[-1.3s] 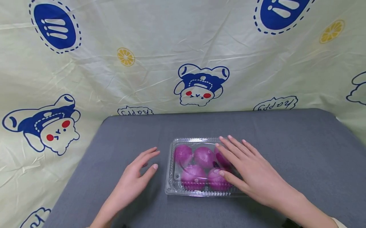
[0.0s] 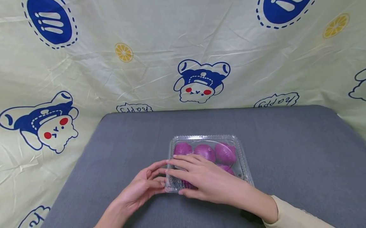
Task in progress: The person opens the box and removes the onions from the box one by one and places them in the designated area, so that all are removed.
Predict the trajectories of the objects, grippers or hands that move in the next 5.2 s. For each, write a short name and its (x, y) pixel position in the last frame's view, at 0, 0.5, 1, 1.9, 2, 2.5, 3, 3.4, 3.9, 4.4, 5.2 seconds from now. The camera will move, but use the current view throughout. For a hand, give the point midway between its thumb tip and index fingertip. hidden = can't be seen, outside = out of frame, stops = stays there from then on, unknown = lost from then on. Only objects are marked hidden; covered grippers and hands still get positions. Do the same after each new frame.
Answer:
right hand: (179, 181) (176, 186) (174, 184) (178, 186) (177, 185) (176, 184) (172, 178) (185, 177) (213, 176) (232, 171) (235, 171)

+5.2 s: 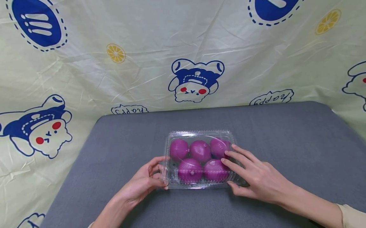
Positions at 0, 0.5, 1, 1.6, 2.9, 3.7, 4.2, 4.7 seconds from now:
clear plastic clamshell box: (203, 158) (203, 159) (203, 158) (203, 155) (200, 149) stops
left hand: (176, 169) (176, 170) (176, 169) (175, 169) (171, 165) stops
right hand: (231, 171) (236, 170) (239, 168) (238, 149) (236, 95) (228, 96) (227, 108) (227, 113)

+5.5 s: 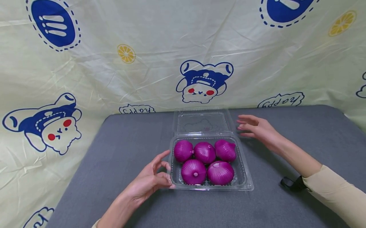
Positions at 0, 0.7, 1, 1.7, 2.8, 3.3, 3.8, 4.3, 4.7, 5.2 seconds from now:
purple onion: (225, 151) (225, 151) (225, 151) (225, 149) (227, 142) (234, 136) (248, 136) (262, 139) (269, 139) (266, 145)
right hand: (244, 121) (239, 142) (231, 149) (227, 150) (230, 142) (239, 135) (252, 135) (266, 138) (273, 139) (266, 145)

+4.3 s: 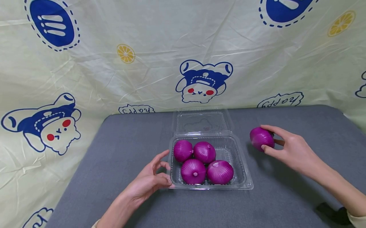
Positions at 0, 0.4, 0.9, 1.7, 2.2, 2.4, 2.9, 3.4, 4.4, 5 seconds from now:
purple onion: (262, 139) (269, 139) (266, 144) stops
right hand: (265, 138) (272, 138) (265, 145) (266, 142) (264, 143) (259, 146) (241, 157) (229, 166) (222, 170) (224, 168)

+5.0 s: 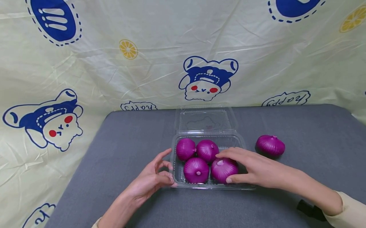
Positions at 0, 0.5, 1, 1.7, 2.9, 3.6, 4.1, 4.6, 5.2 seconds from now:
large purple onion: (224, 170) (226, 169) (228, 167) (234, 159) (270, 153) (290, 148) (304, 146) (309, 145) (301, 146)
right hand: (228, 168) (228, 168) (230, 168) (237, 163) (270, 155) (289, 148) (304, 148) (311, 146) (302, 146)

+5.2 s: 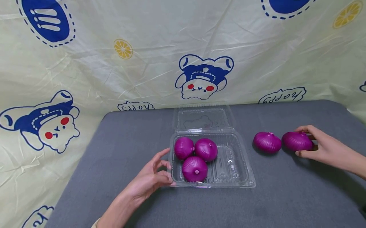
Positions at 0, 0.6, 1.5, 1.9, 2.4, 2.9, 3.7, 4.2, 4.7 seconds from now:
right hand: (299, 142) (298, 142) (295, 140) (277, 146) (249, 154) (231, 156) (212, 151) stops

